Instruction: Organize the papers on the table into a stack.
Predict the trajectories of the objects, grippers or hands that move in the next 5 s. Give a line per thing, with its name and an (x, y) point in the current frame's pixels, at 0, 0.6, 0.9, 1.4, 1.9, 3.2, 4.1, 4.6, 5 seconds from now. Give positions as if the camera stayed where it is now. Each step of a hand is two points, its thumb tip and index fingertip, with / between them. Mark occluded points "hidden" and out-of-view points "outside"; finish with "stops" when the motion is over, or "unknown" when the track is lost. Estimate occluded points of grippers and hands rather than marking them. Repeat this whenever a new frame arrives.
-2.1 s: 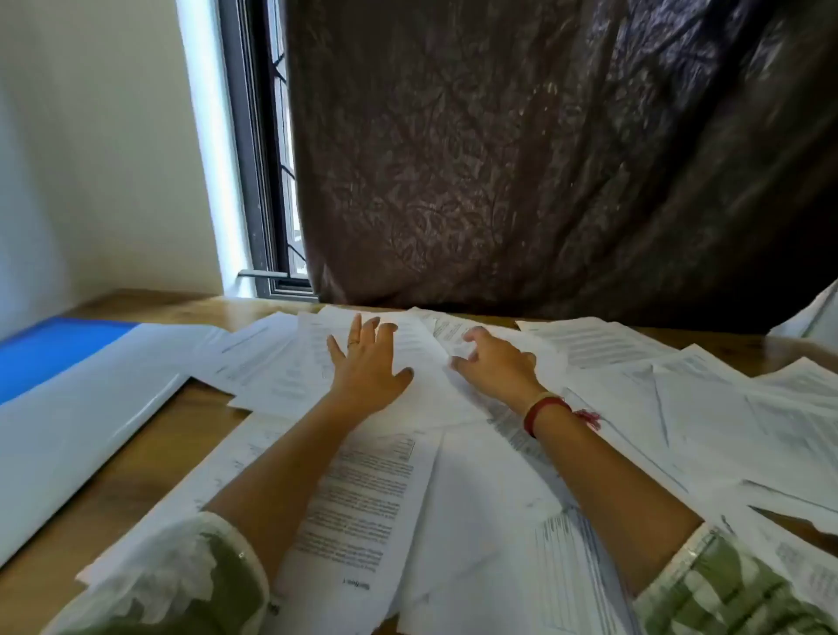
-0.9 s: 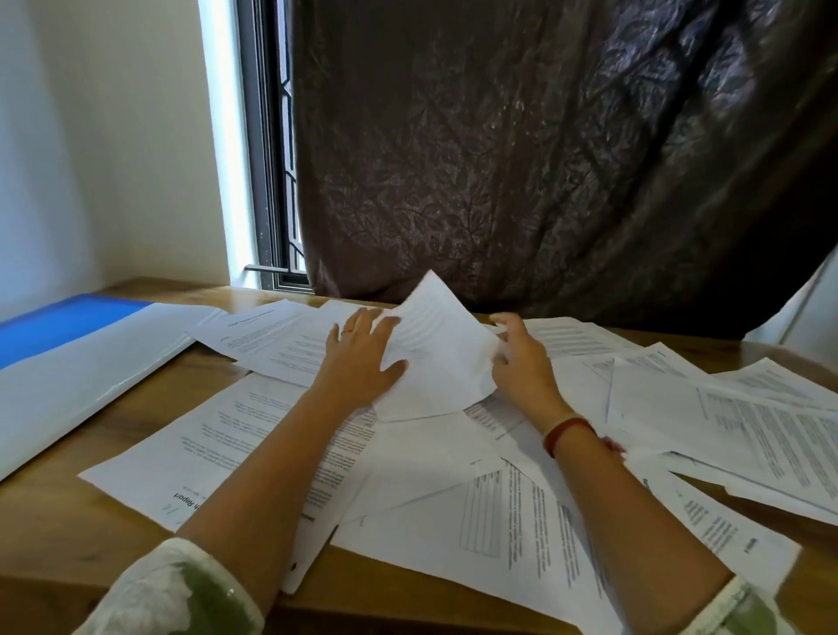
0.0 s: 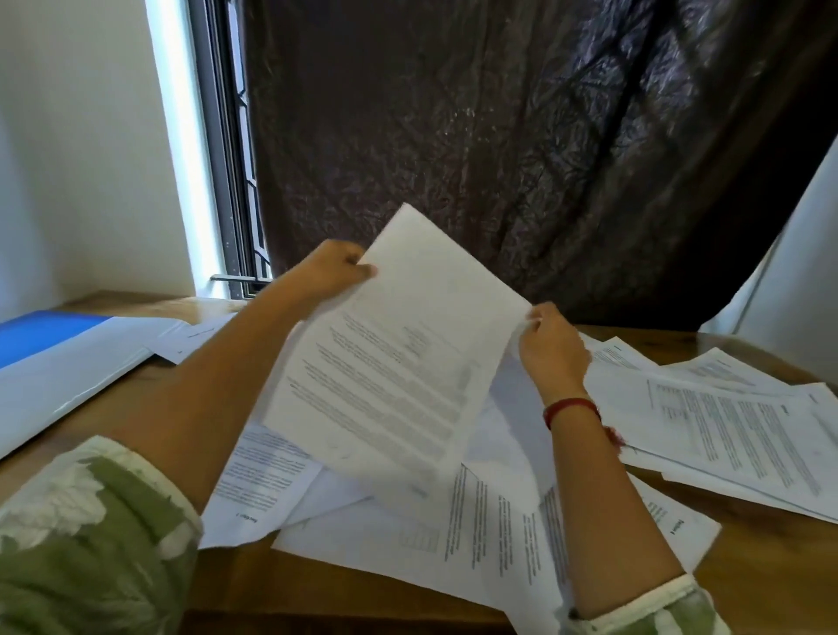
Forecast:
stack of printed white papers: (393, 360) (417, 417) (416, 421) (405, 430) (372, 341) (353, 386) (377, 414) (356, 413) (379, 406)
printed white paper sheet: (714, 426) (697, 421) (682, 416) (518, 381) (503, 385) (542, 382) (482, 309) (380, 391) hidden
printed white paper sheet: hidden hidden hidden (622, 385) (622, 385) (622, 385) (622, 385) (622, 385) (644, 395)
left hand: (378, 267)/(377, 277) (360, 361)/(357, 354) (360, 361)/(354, 348) (339, 361)/(359, 352) (287, 348)/(286, 325) (355, 333)/(362, 331) (326, 366)/(317, 352) (320, 362)/(316, 362) (324, 351)/(317, 351)
right hand: (527, 315)/(534, 312) (534, 413)/(560, 382) (540, 376)/(551, 370) (429, 337)/(421, 315) (479, 381)/(494, 379) (532, 336)/(535, 347) (450, 338)/(443, 343) (387, 428)/(382, 431) (579, 367)/(605, 358)

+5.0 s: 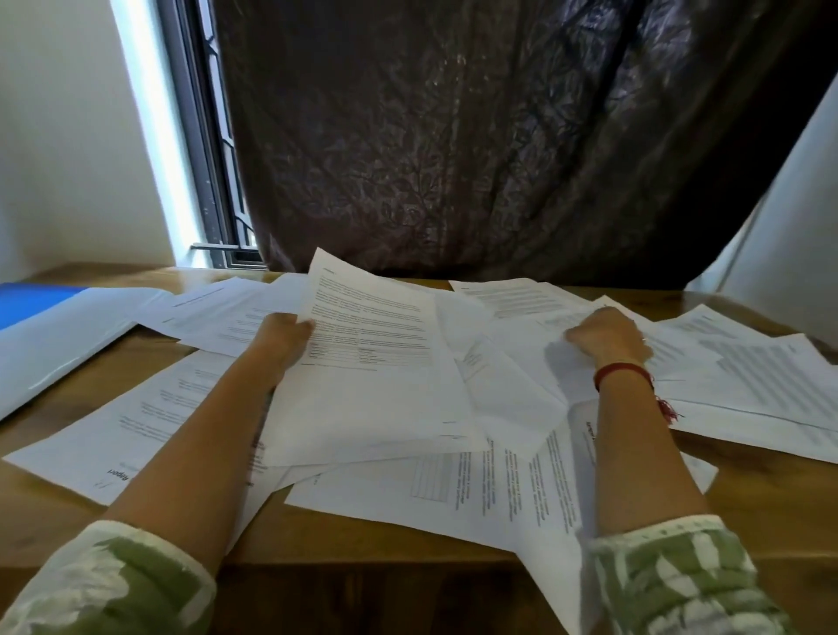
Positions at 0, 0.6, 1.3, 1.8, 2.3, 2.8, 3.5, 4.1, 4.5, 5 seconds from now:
stack of printed white papers: (373, 369) (375, 370) (336, 408) (365, 399) (298, 274) (290, 262) (338, 312) (346, 384) (355, 385) (343, 374)
printed white paper sheet: (635, 347) (597, 343) (393, 345) (371, 358) hidden hidden hidden hidden hidden hidden
printed white paper sheet: (249, 321) (249, 321) (249, 321) (249, 321) (249, 321) (321, 321) (442, 245) (381, 341) (371, 345) (360, 340)
left hand: (315, 316)/(307, 317) (321, 318)/(317, 320) (313, 318)/(309, 316) (320, 331)/(305, 309) (251, 319)/(259, 313) (241, 323)/(250, 321) (270, 316)/(274, 306) (296, 322)/(310, 309) (274, 283)/(304, 302) (316, 315)/(299, 306)
right hand: (571, 324)/(596, 315) (500, 332)/(513, 328) (370, 381)/(393, 394) (353, 371)/(356, 378) (467, 329)/(463, 337) (335, 353)/(327, 319) (507, 229)/(512, 230) (314, 333)/(324, 293) (397, 343)/(391, 346) (355, 350)/(367, 335)

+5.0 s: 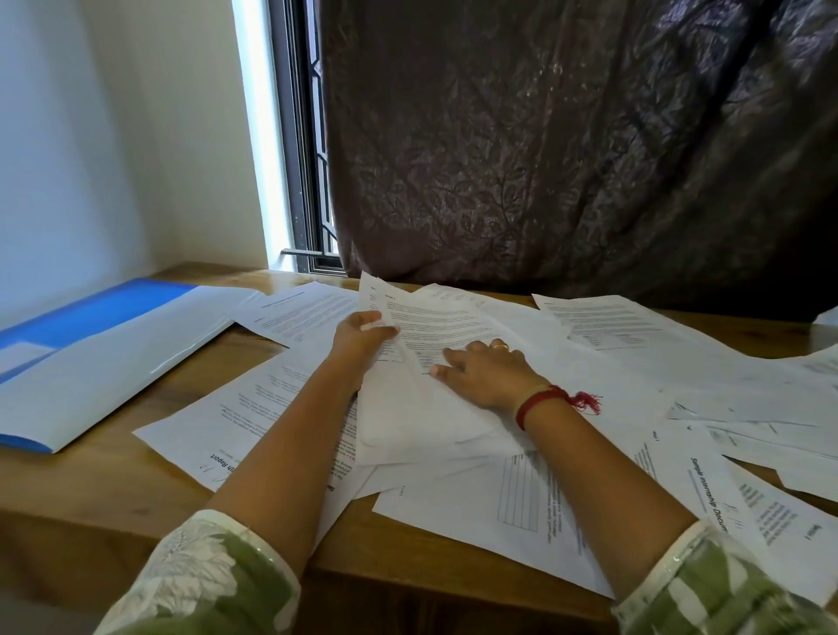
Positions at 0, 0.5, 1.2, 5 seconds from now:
stack of printed white papers: (419, 386) (418, 380) (365, 272) (415, 378)
printed white paper sheet: (439, 354) (425, 367) hidden hidden
printed white paper sheet: (304, 314) (304, 314) (304, 314) (555, 174)
left hand: (398, 325)/(382, 315) (385, 342)/(381, 315) (328, 331)/(325, 318) (357, 341)/(363, 319)
right hand: (434, 364)/(444, 348) (403, 344)/(414, 343) (400, 363)/(429, 336) (628, 178)/(616, 184)

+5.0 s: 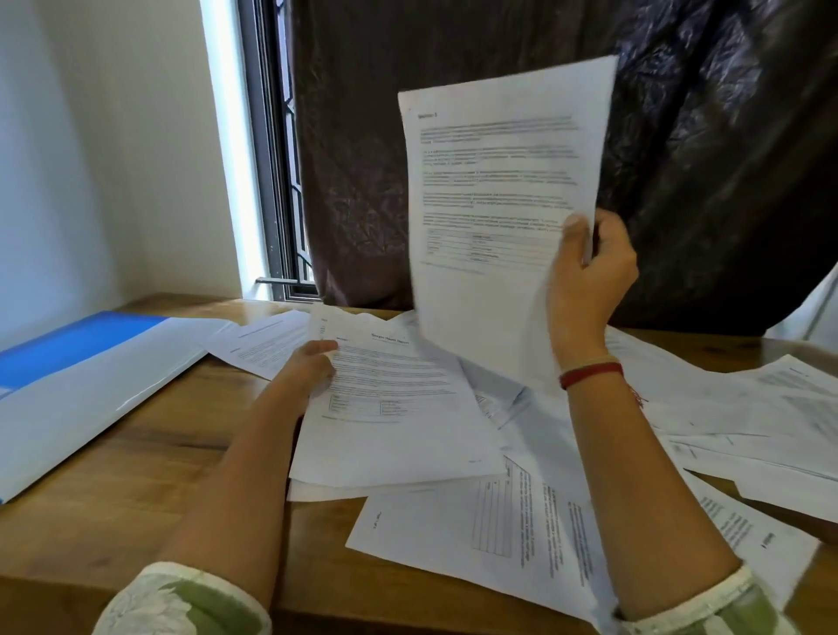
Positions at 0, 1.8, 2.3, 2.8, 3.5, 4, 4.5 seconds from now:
stack of printed white papers: (390, 406) hidden (371, 359) (362, 397) hidden hidden (349, 344)
printed white paper sheet: (262, 343) (360, 353) (477, 303) (381, 391) hidden hidden hidden
printed white paper sheet: hidden (432, 390) (432, 390) (432, 390) (432, 390) (409, 376) (520, 270)
right hand: (578, 213)/(568, 218) (425, 350)/(426, 343) (551, 305)/(549, 319) (367, 411)/(361, 403) (470, 323)/(471, 330) (436, 387)/(479, 365) (542, 309)/(568, 305)

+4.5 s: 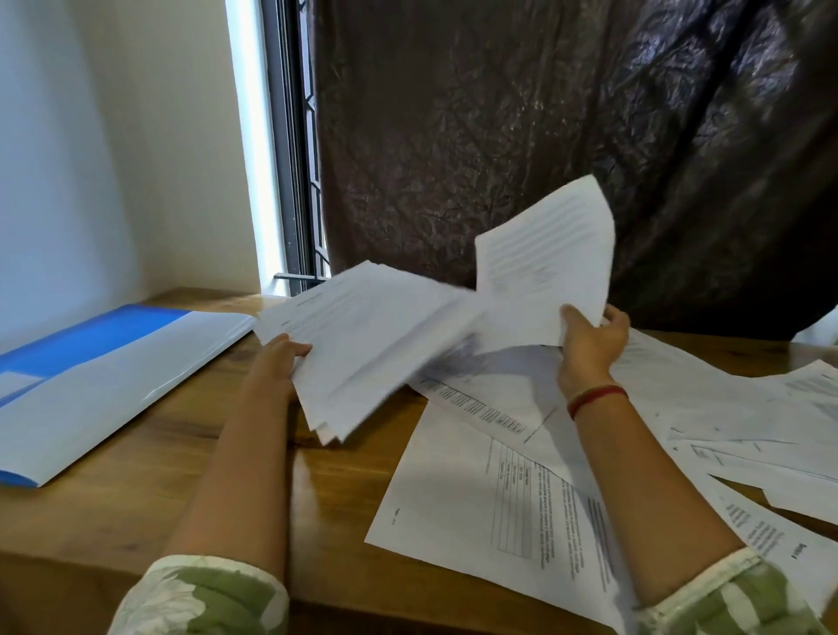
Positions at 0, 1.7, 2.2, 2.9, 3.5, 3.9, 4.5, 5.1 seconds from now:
stack of printed white papers: (367, 340) hidden hidden (376, 399) (370, 404) (361, 394) (362, 375) (372, 398)
printed white paper sheet: (504, 393) (462, 363) (474, 361) (464, 348) (379, 390) hidden hidden hidden
printed white paper sheet: hidden hidden hidden hidden (527, 389) (506, 379) (497, 364) (529, 368)
right hand: (562, 309)/(589, 305) (452, 407)/(482, 372) (472, 380)/(494, 361) (471, 353)/(480, 367) (357, 379)/(366, 371) (463, 410)/(492, 369) (471, 377)/(505, 340) (482, 378)/(500, 362)

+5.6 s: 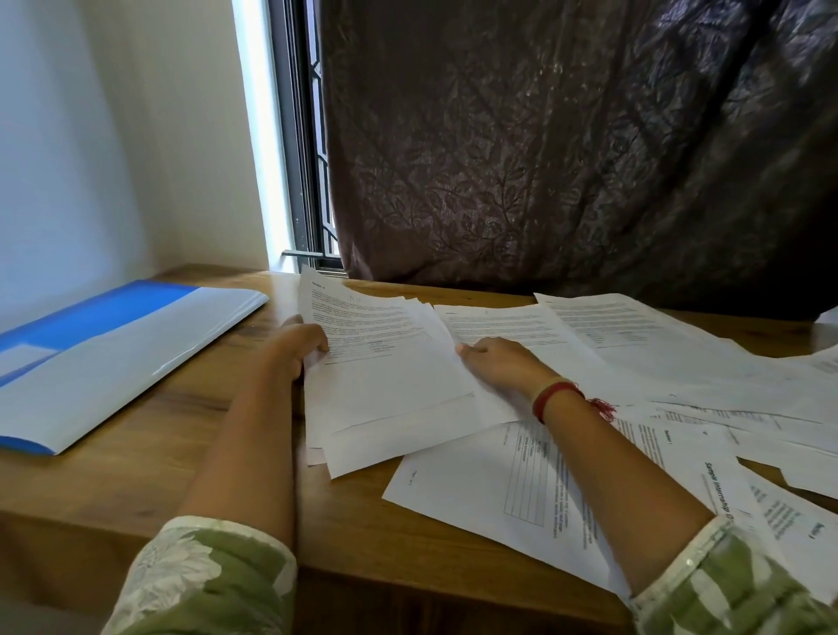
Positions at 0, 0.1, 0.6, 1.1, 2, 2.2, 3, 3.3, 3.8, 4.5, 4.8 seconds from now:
stack of printed white papers: (386, 373) (388, 373) (402, 368) (395, 369) (432, 379) (434, 378) (437, 375) (434, 378) (432, 379) (436, 381) (418, 404)
printed white paper sheet: (511, 347) (508, 353) (413, 368) hidden hidden hidden hidden hidden hidden hidden hidden
printed white paper sheet: (631, 338) (631, 338) (631, 338) (631, 338) (586, 332) (527, 324) hidden hidden hidden hidden hidden
printed white paper sheet: hidden hidden hidden hidden (656, 341) (656, 341) (656, 341) (663, 347) (643, 347) (605, 332) (437, 341)
left hand: (325, 352)/(325, 327) (329, 351)/(326, 327) (334, 340)/(330, 327) (343, 348)/(336, 325) (380, 343)/(369, 325) (380, 341)/(369, 327) (388, 343)/(383, 327) (388, 345)/(383, 331) (391, 345)/(383, 329) (391, 348)/(380, 332) (383, 330)/(388, 340)
right hand: (457, 341)/(469, 347) (444, 343)/(459, 342) (332, 408)/(345, 366) (414, 335)/(419, 323) (546, 340)/(558, 331) (522, 325)/(528, 319) (594, 344)/(633, 327) (613, 400)/(644, 366) (608, 376)/(606, 363) (565, 324)/(573, 315) (429, 396)/(438, 400)

